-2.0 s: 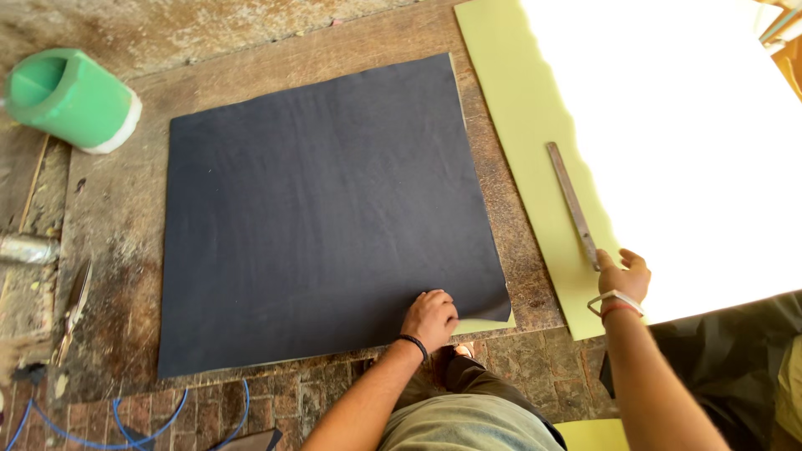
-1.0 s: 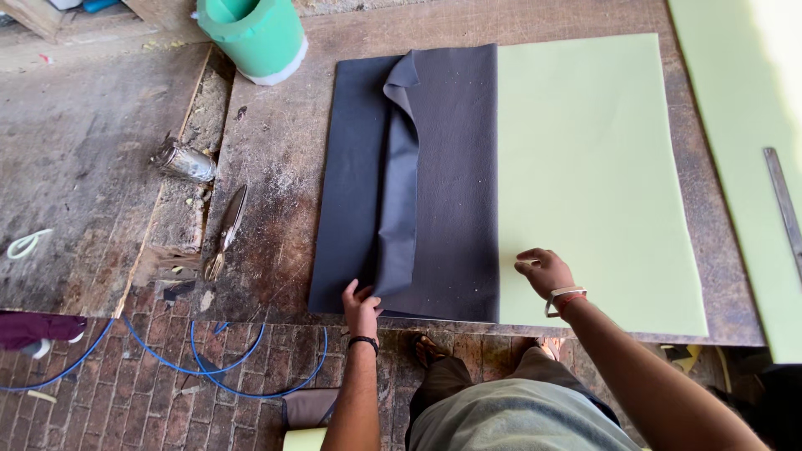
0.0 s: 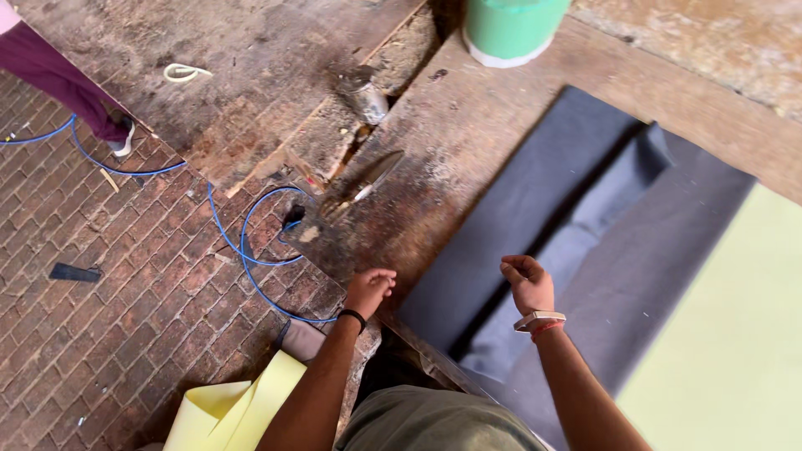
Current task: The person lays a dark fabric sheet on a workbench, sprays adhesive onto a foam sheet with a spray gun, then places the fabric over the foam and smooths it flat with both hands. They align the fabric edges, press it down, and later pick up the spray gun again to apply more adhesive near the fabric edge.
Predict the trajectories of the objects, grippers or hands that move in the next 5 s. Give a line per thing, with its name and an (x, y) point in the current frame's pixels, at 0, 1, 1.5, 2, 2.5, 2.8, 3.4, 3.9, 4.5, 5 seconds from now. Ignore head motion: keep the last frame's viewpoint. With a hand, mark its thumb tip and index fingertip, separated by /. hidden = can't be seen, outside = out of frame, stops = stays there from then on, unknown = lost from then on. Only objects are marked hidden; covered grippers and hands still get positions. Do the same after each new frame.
metal spray gun: (362, 98) (376, 118) (374, 112) (355, 119) (343, 34) (458, 129) outside outside outside outside
blue air hose: (251, 261) (251, 261) (251, 261) (251, 261) (251, 261) (251, 261) (593, 423) (580, 438) (664, 430) outside
left hand: (389, 280)/(395, 275) (399, 142)/(367, 107) (392, 145)/(371, 103) (378, 148)/(349, 106) (377, 75)/(333, 12) (480, 167)/(428, 75) (528, 421)/(520, 420) (512, 370)/(507, 368) (574, 408)/(565, 402) outside/(616, 447)
right hand: (506, 266)/(508, 261) (423, 239)/(429, 238) (395, 232)/(398, 230) (396, 251)/(397, 249) (347, 195)/(384, 153) (403, 211)/(453, 190) outside (796, 390)/(779, 377) outside outside

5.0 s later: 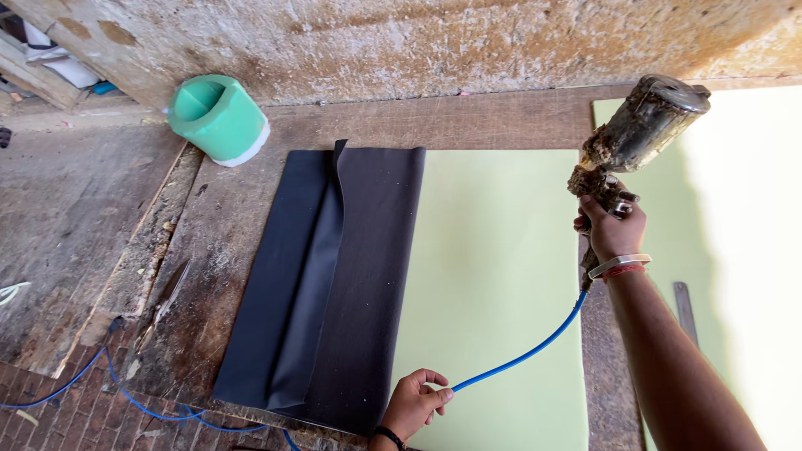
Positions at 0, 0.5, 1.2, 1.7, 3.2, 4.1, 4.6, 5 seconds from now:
metal spray gun: (627, 148) (697, 223) outside (604, 424) (703, 395) (514, 317) (304, 307) (167, 299)
blue air hose: (524, 357) (546, 404) outside outside outside outside outside outside
left hand: (451, 393)/(446, 388) (465, 422)/(460, 412) outside outside outside outside outside (196, 391)/(187, 361)
right hand: (584, 196)/(594, 184) (647, 268)/(664, 249) outside outside/(560, 434) (636, 434)/(662, 398) (501, 364)/(507, 340) (296, 356)/(306, 328) (164, 364)/(181, 319)

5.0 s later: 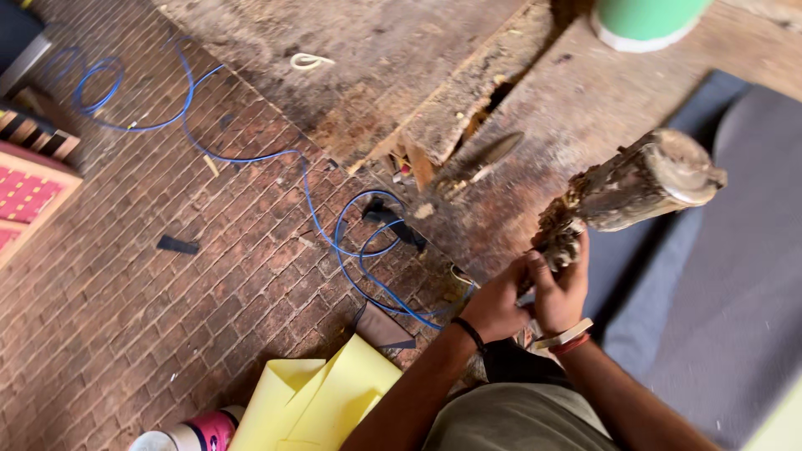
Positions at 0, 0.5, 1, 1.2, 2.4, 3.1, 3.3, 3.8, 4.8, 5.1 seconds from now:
dark fabric sheet: (708, 276) (708, 276) (708, 276) (708, 276) (713, 306) (778, 321) outside outside outside outside
metal spray gun: (614, 198) (489, 91) (506, 123) (510, 133) (503, 136) (496, 122) stops
blue air hose: (370, 294) (332, 203) (411, 215) stops
left hand: (539, 300)/(535, 260) (448, 183)/(446, 166) (466, 188)/(466, 176) (463, 202)/(467, 185) (462, 199)/(465, 181) (552, 345)/(576, 321) (574, 364)/(600, 329) (674, 429)/(712, 405) outside outside
right hand: (532, 256)/(573, 219) (500, 191)/(507, 176) (529, 218)/(545, 209) (530, 237)/(545, 233) (621, 397)/(651, 419) outside outside outside outside outside

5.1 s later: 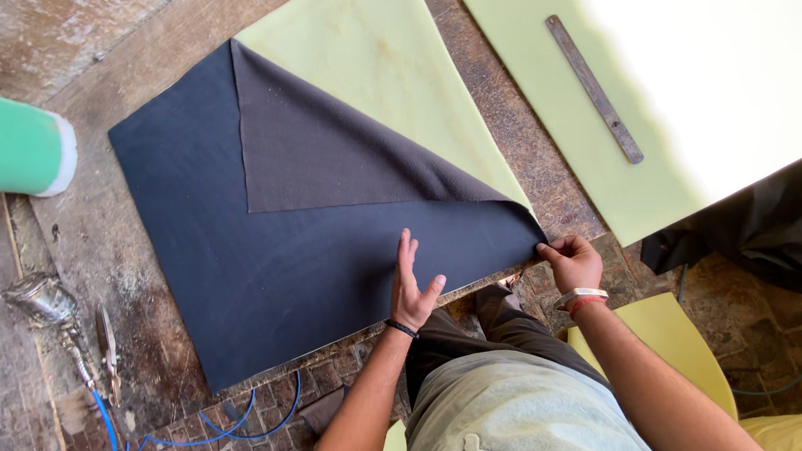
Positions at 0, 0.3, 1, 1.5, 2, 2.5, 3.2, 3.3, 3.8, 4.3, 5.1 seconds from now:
left hand: (443, 275)/(402, 231) (400, 244)/(442, 211) (576, 200)/(576, 148) (584, 248)/(588, 204) (529, 253)/(559, 204) (573, 267)/(580, 197) (570, 244)/(573, 226) (556, 243)/(560, 222) (487, 236)/(495, 228) (406, 254)/(396, 217) (400, 234)/(387, 197)
right hand: (541, 246)/(552, 249) (571, 231)/(580, 225) (628, 267)/(631, 263) (620, 252)/(618, 248) (591, 201)/(549, 197) (604, 193)/(570, 203) (577, 152)/(573, 197) (565, 148)/(566, 199) (512, 187)/(500, 213) (420, 190)/(436, 159) (473, 221)/(518, 188)

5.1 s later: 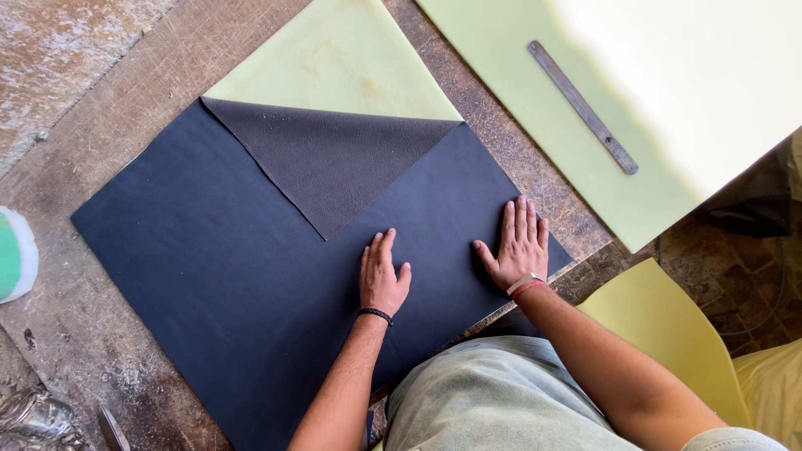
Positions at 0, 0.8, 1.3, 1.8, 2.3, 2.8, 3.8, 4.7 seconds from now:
dark fabric sheet: (307, 263) (299, 242) (287, 195) (303, 202) stops
left hand: (405, 263)/(387, 229) (305, 124)/(293, 123) (311, 70)/(298, 64) (278, 91)/(242, 67) (260, 84)/(218, 67) (318, 54)/(291, 22) (434, 196)/(399, 165) (484, 256)/(466, 215)
right hand: (477, 240)/(514, 201) (372, 260)/(347, 234) (313, 112)/(296, 74) (312, 32)/outside (320, 55)/(315, 6) (306, 38)/outside (423, 165)/(450, 118) (556, 220)/(588, 185)

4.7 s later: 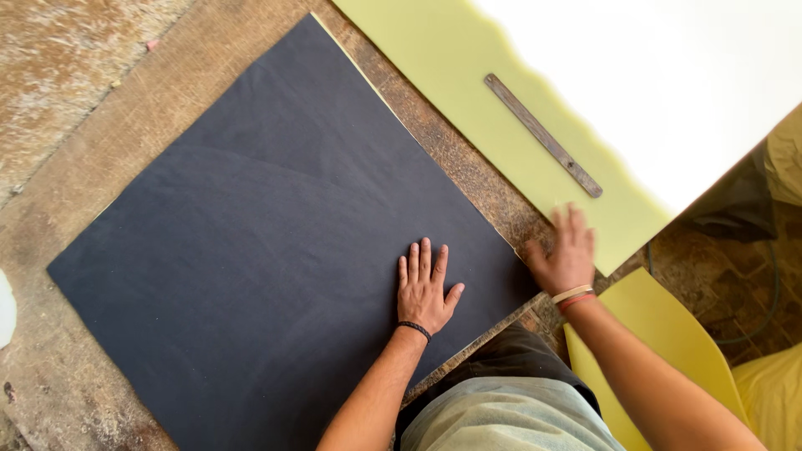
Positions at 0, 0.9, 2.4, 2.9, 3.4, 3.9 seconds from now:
long flat metal blade: (543, 135) (385, 77) (370, 91) (422, 157) (461, 131) (478, 104)
left hand: (460, 284)/(439, 244) (349, 104)/(316, 80) (333, 57)/(310, 28) (400, 161)/(368, 135) (420, 201)/(385, 172) (427, 203)/(385, 171)
right hand: (529, 245)/(557, 209) (417, 133)/(418, 109) (411, 141)/(404, 120) (470, 208)/(459, 185) (501, 194)/(499, 171) (443, 138)/(442, 130)

